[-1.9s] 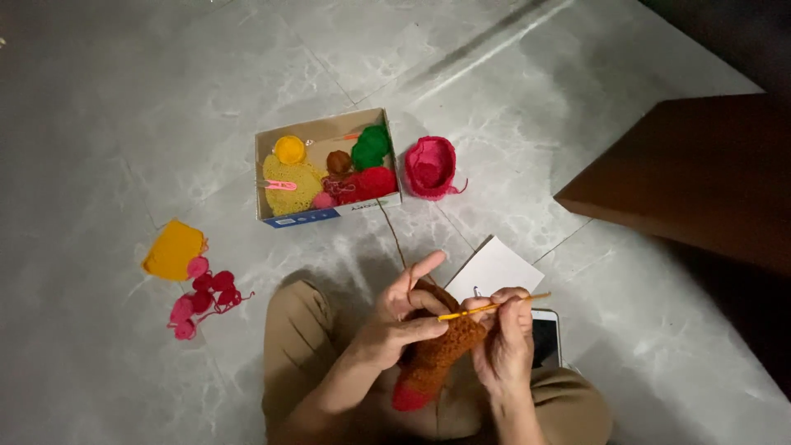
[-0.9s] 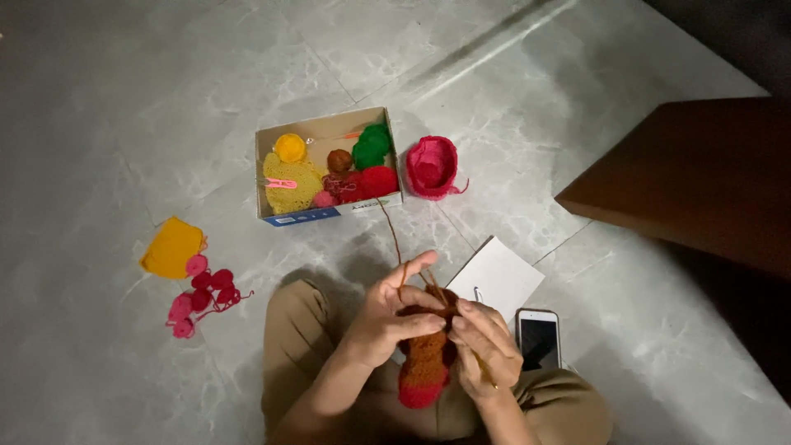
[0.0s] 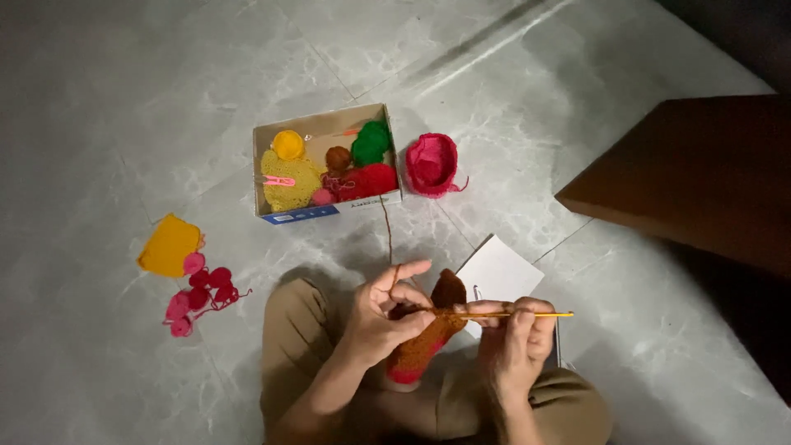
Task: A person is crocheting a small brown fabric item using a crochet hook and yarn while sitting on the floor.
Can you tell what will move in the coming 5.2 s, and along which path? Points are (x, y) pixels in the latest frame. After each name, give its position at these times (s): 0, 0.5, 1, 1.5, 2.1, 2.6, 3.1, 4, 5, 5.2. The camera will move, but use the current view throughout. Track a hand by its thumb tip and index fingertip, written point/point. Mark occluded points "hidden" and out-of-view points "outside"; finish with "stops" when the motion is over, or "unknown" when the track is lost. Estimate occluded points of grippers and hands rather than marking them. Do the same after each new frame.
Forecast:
orange crochet hook: (504, 315) (474, 332) (504, 326) (462, 325) (505, 315) (499, 305) (504, 318) (480, 359) (494, 341) (504, 328)
brown crocheted piece with red edge: (425, 336) (435, 346) (420, 350) (445, 349) (413, 359) (453, 349) (448, 356) (448, 338) (420, 339) (418, 332)
left hand: (429, 322)/(428, 266) (448, 315)/(417, 248) (424, 320)/(428, 257) (451, 327)/(428, 256) (415, 337)/(441, 288) (446, 329)/(426, 246) (449, 330)/(447, 257) (446, 322)/(436, 267) (424, 316)/(421, 254) (422, 312)/(419, 258)
right hand: (523, 310)/(515, 310) (460, 320)/(464, 314) (510, 328)/(506, 323) (457, 328)/(463, 319) (528, 307)/(517, 306) (512, 303)/(502, 303) (517, 324)/(514, 318) (472, 347)/(469, 343) (475, 335)/(480, 346) (497, 331)/(509, 328)

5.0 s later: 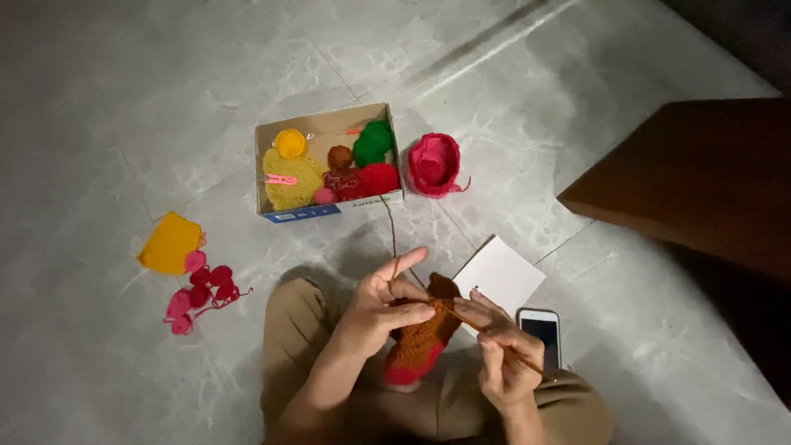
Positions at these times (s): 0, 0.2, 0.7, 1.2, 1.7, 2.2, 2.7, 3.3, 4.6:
orange crochet hook: (497, 341) (507, 329) (469, 329) (517, 325) (471, 327) (508, 316) (500, 304) (505, 319) (518, 334)
brown crocheted piece with red edge: (423, 339) (420, 331) (441, 345) (414, 340) (439, 349) (414, 359) (451, 351) (439, 357) (431, 347)
left hand: (426, 316)/(424, 254) (424, 311)/(422, 258) (452, 328)/(439, 257) (428, 322)/(436, 285) (449, 334)/(446, 258) (414, 337)/(440, 298) (444, 330)/(434, 253) (446, 330)/(447, 264) (430, 317)/(428, 273)
right hand: (478, 335)/(483, 346) (499, 331)/(512, 328) (457, 323)/(461, 326) (516, 321)/(510, 320) (464, 334)/(462, 324) (518, 312)/(510, 310) (502, 304)/(496, 302) (506, 317)/(503, 313) (517, 335)/(514, 329)

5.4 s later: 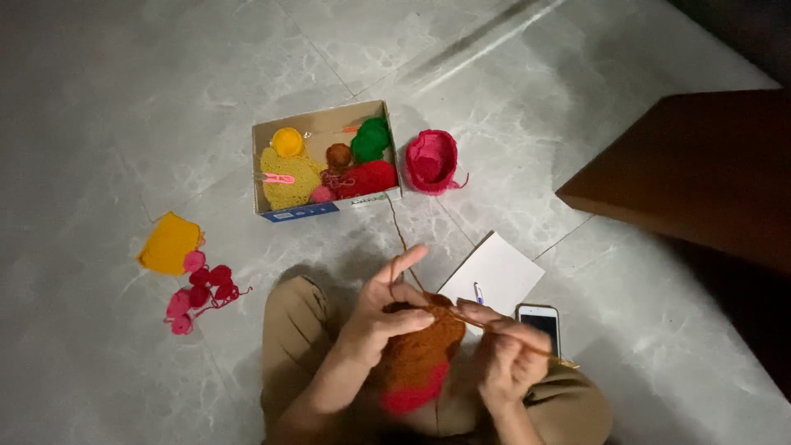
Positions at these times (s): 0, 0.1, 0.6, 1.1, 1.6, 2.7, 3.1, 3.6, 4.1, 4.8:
orange crochet hook: (514, 341) (519, 334) (467, 329) (509, 316) (488, 305) (497, 310) (470, 323) (509, 320) (502, 313) (491, 315)
brown crocheted piece with red edge: (420, 354) (415, 351) (437, 353) (407, 356) (440, 348) (440, 348) (437, 345) (425, 350) (426, 359) (447, 337)
left hand: (425, 323)/(425, 253) (423, 322)/(424, 263) (446, 329)/(431, 254) (410, 333)/(441, 281) (439, 321)/(433, 257) (446, 316)/(437, 257) (445, 318)/(432, 248) (430, 330)/(437, 250) (427, 332)/(449, 267) (442, 327)/(430, 261)
right hand: (503, 337)/(499, 325) (518, 337)/(513, 327) (456, 328)/(459, 319) (514, 310)/(507, 310) (499, 303)/(483, 302) (486, 307)/(478, 301) (457, 320)/(459, 307) (506, 320)/(498, 314) (514, 315)/(505, 309) (476, 312)/(480, 308)

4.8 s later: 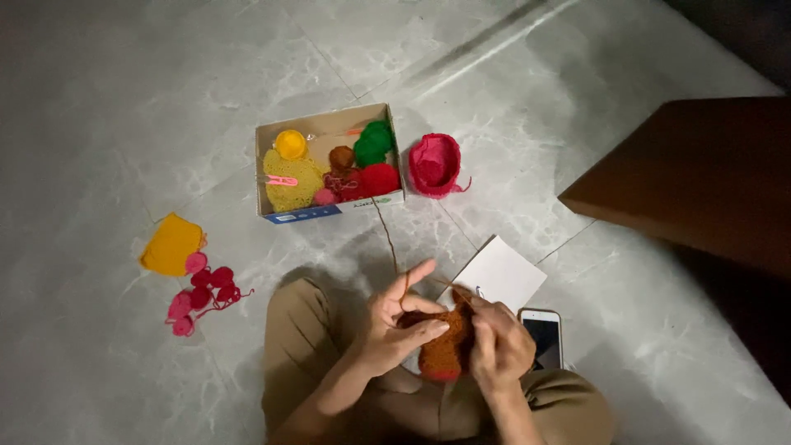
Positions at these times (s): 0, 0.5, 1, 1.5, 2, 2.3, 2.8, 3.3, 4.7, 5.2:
orange crochet hook: (492, 319) (506, 305) (505, 329) (466, 338) (499, 346) (504, 343) (515, 324) (501, 335) (515, 310) (490, 310)
brown crocheted piece with red edge: (447, 341) (448, 358) (448, 338) (437, 353) (431, 343) (431, 341) (449, 349) (435, 360) (423, 361) (438, 346)
left hand: (443, 331)/(431, 265) (445, 331)/(450, 282) (439, 320)/(439, 276) (439, 331)/(448, 273) (429, 324)/(433, 289) (425, 320)/(432, 291) (454, 330)/(415, 244) (445, 331)/(423, 244) (428, 340)/(443, 272) (446, 325)/(434, 253)
right hand: (477, 316)/(481, 312) (517, 302)/(502, 301) (505, 326)/(498, 326) (459, 342)/(455, 332) (495, 342)/(485, 342) (501, 339)/(499, 342) (507, 320)/(502, 314) (480, 328)/(479, 321) (518, 310)/(509, 309) (486, 307)/(477, 303)

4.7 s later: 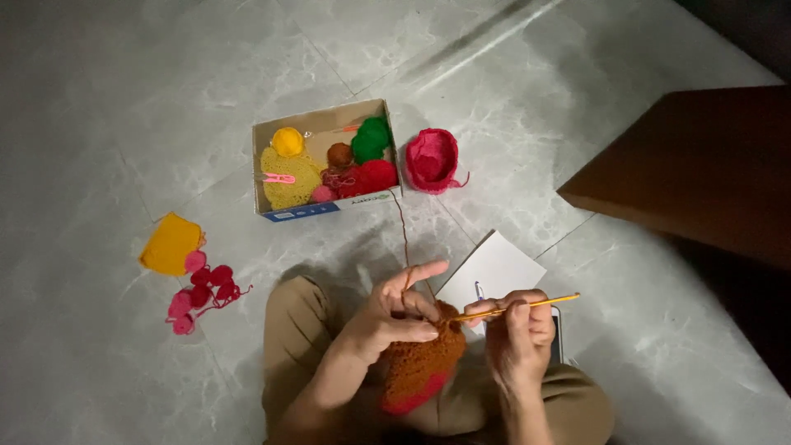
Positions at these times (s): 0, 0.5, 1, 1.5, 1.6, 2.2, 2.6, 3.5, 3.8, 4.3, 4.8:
orange crochet hook: (515, 308) (491, 307) (512, 323) (515, 313) (516, 326) (467, 332) (517, 331) (511, 341) (516, 318) (495, 333) (494, 305)
brown crocheted piece with red edge: (423, 358) (438, 343) (451, 351) (445, 345) (445, 337) (440, 359) (431, 342) (431, 352) (431, 334) (430, 363) (430, 346)
left hand: (428, 337)/(443, 269) (447, 323)/(433, 251) (445, 328)/(446, 266) (434, 317)/(435, 265) (437, 311)/(431, 263) (442, 335)/(446, 263) (430, 320)/(432, 273) (430, 329)/(428, 249) (439, 321)/(435, 260) (429, 339)/(451, 264) (432, 323)/(439, 267)
right hand: (518, 307)/(509, 306) (487, 304)/(478, 300) (502, 321)/(503, 312) (516, 308)/(507, 310) (506, 320)/(504, 317) (472, 338)/(471, 329) (513, 331)/(508, 325) (501, 340)/(498, 330) (515, 316)/(503, 313) (475, 329)/(471, 321) (500, 299)/(489, 301)

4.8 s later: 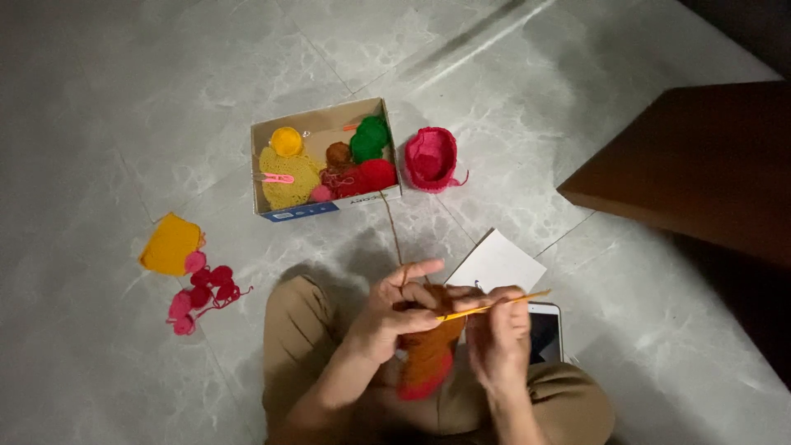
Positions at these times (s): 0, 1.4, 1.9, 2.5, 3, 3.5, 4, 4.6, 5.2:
orange crochet hook: (494, 305) (473, 345) (507, 356) (478, 333) (522, 337) (483, 334) (523, 324) (495, 297) (508, 319)
brown crocheted piece with red edge: (430, 346) (461, 313) (434, 353) (440, 346) (436, 353) (445, 339) (422, 362) (451, 333) (450, 350)
left hand: (432, 324)/(439, 267) (437, 302)/(422, 254) (423, 322)/(433, 267) (446, 325)/(438, 272) (438, 329)/(441, 260) (454, 329)/(433, 258) (417, 333)/(441, 265) (442, 322)/(429, 250) (445, 327)/(441, 259)
right hand: (501, 299)/(489, 300) (455, 332)/(454, 310) (495, 351)/(498, 344) (459, 327)/(461, 318) (511, 334)/(512, 325) (468, 324)/(467, 320) (524, 326)/(515, 319) (500, 299)/(494, 295) (503, 315)/(498, 307)

